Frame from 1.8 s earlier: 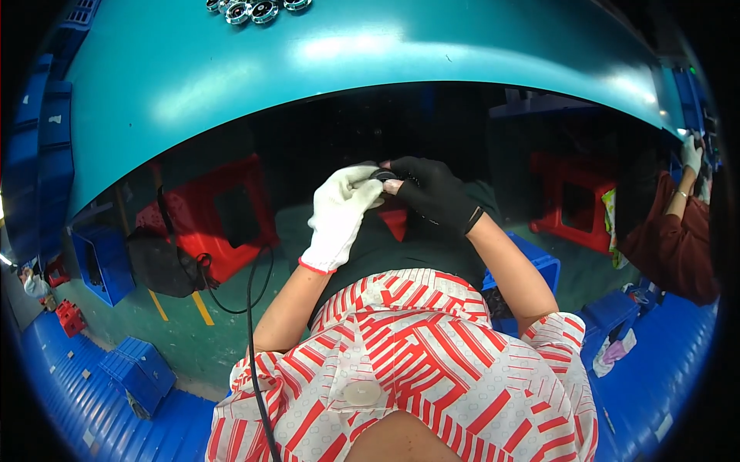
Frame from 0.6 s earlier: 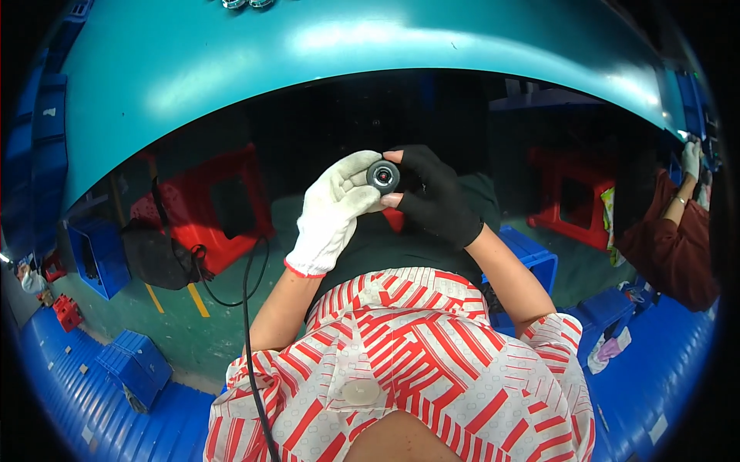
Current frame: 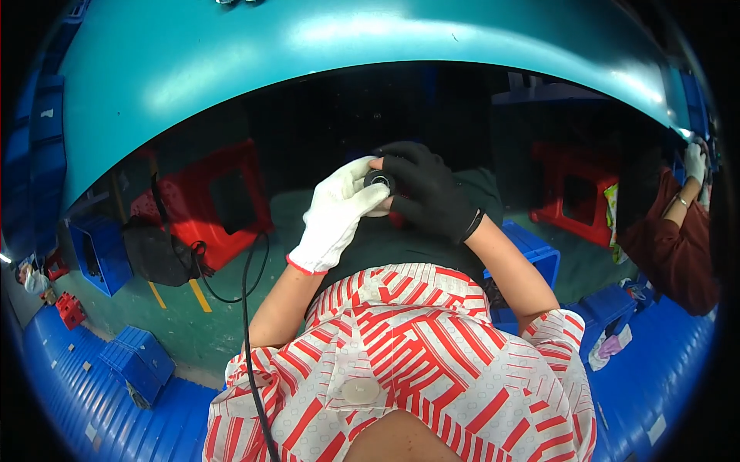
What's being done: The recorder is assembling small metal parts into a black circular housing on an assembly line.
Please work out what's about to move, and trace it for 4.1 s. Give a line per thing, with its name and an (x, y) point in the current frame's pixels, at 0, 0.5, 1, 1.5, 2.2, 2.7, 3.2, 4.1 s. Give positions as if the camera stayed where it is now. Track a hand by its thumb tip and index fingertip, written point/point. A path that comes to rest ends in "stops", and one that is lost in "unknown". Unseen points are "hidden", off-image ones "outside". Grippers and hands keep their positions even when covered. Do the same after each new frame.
black rubber tire ring: (379, 184) (375, 178) (367, 175) (375, 173) (396, 189) (415, 192) (446, 181) (437, 167)
chrome wheel hub: (379, 182) (375, 177) (367, 172) (375, 171) (396, 188) (415, 192) (446, 181) (437, 167)
left hand: (387, 185)/(382, 160) (377, 178)/(375, 156) (366, 173)/(374, 159) (378, 172)/(376, 154) (370, 182)/(390, 168) (392, 188)/(413, 174) (431, 175)/(439, 157) (426, 166)/(431, 148)
right hand: (387, 197)/(386, 165) (381, 198)/(376, 156) (379, 189)/(377, 157) (381, 190)/(375, 154) (389, 216)/(385, 169) (411, 218)/(419, 171) (431, 203)/(441, 159) (429, 190)/(444, 145)

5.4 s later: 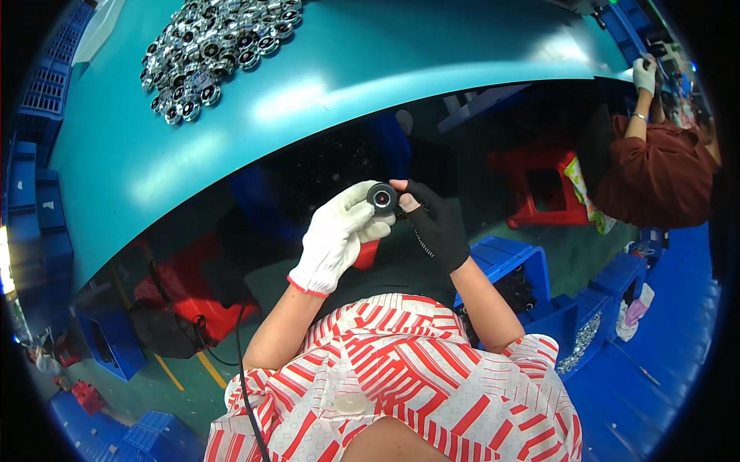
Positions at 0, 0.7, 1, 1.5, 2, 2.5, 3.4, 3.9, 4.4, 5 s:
black rubber tire ring: (382, 199) (342, 220) (342, 222) (357, 220) (355, 225) (355, 225) (347, 228) (349, 232) (351, 232) (350, 250)
chrome wheel hub: (382, 199) (343, 220) (345, 220) (357, 219) (355, 224) (355, 224) (351, 233) (351, 236) (354, 236) (348, 253)
left hand: (373, 200)/(387, 186) (349, 228)/(327, 188) (349, 231)/(328, 191) (353, 226)/(355, 203) (340, 224)/(353, 208) (342, 227)/(355, 210) (349, 236)/(342, 210) (350, 241)/(337, 210) (348, 239)/(341, 211) (345, 250)/(346, 221)
right hand: (402, 200)/(394, 186) (365, 230)/(355, 219) (365, 232)/(356, 221) (364, 242)/(351, 203) (363, 246)/(348, 209) (361, 244)/(345, 208) (360, 225)/(347, 214) (364, 230)/(353, 217) (363, 227)/(350, 218) (357, 254)/(349, 232)

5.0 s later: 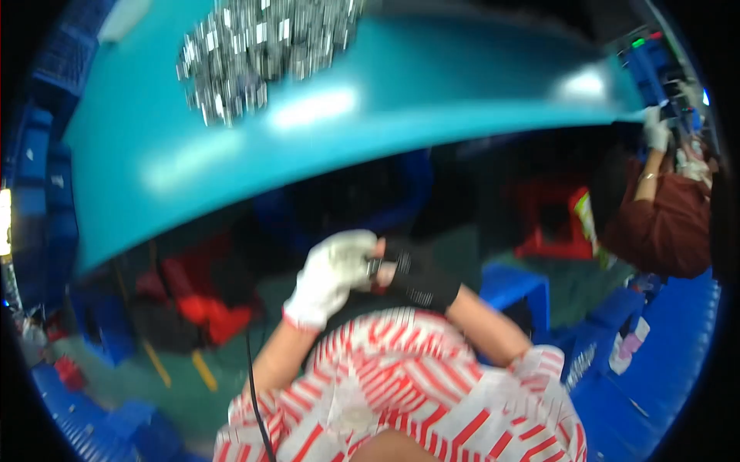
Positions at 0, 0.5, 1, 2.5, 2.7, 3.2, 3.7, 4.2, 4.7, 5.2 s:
black rubber tire ring: (373, 267) (381, 229) (358, 244) hidden hidden (356, 274) (366, 279) (406, 230) (505, 95) hidden
chrome wheel hub: (371, 269) hidden hidden hidden hidden hidden hidden (357, 266) (351, 261) (361, 264)
left hand: (371, 266)/(373, 238) (369, 238)/(359, 209) (355, 239)/(355, 212) (357, 272)/(355, 257) (362, 272)/(361, 264) (351, 270)/(353, 257) (357, 272)/(364, 268) (347, 255)/(366, 258) (347, 251)/(363, 250) (355, 259)/(368, 252)
right hand: (380, 271)/(373, 249) (380, 248)/(374, 220) (370, 250)/(363, 228) (350, 276)/(341, 269) (354, 277)/(347, 270) (355, 278)/(350, 267) (372, 289)/(364, 276) (399, 311)/(382, 304) (501, 150)/(494, 98) unknown

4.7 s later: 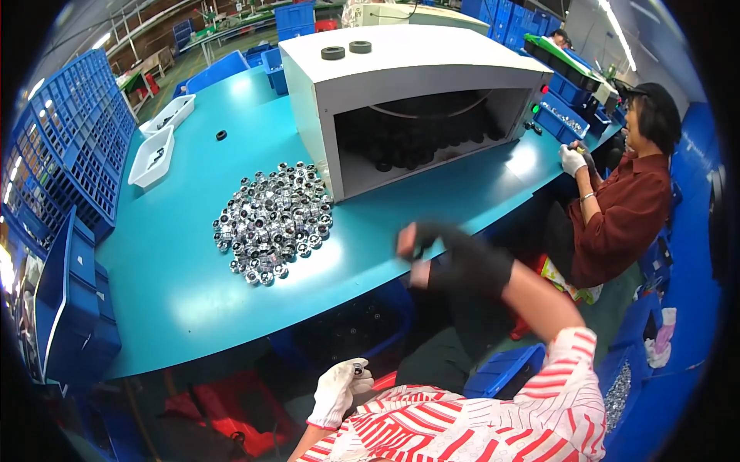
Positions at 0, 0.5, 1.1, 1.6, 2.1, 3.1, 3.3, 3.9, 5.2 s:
black rubber tire ring: (409, 248) (393, 43) (387, 43) (387, 43) (387, 43) hidden hidden hidden hidden
chrome wheel hub: (357, 372) (364, 371) (350, 322) (345, 285) (345, 283) (346, 262) stops
black rubber tire ring: hidden hidden hidden hidden hidden (352, 210) (352, 210) (353, 230) (346, 363)
left hand: (352, 364)/(365, 363) (358, 367)/(368, 363) (352, 327)/(345, 308) (344, 296)/(341, 276) (344, 291)/(341, 274) (350, 274)/(341, 248) (341, 274)/(329, 249) (337, 327)/(322, 306) (347, 372)/(345, 355)
right hand: (418, 277)/(406, 251) (386, 41)/(398, 41) (382, 175)/(379, 168) (325, 118)/(327, 109) (346, 147)/(343, 139) (360, 187)/(360, 173) (360, 178)/(363, 158) (362, 244)/(358, 229) (361, 358)/(352, 352)

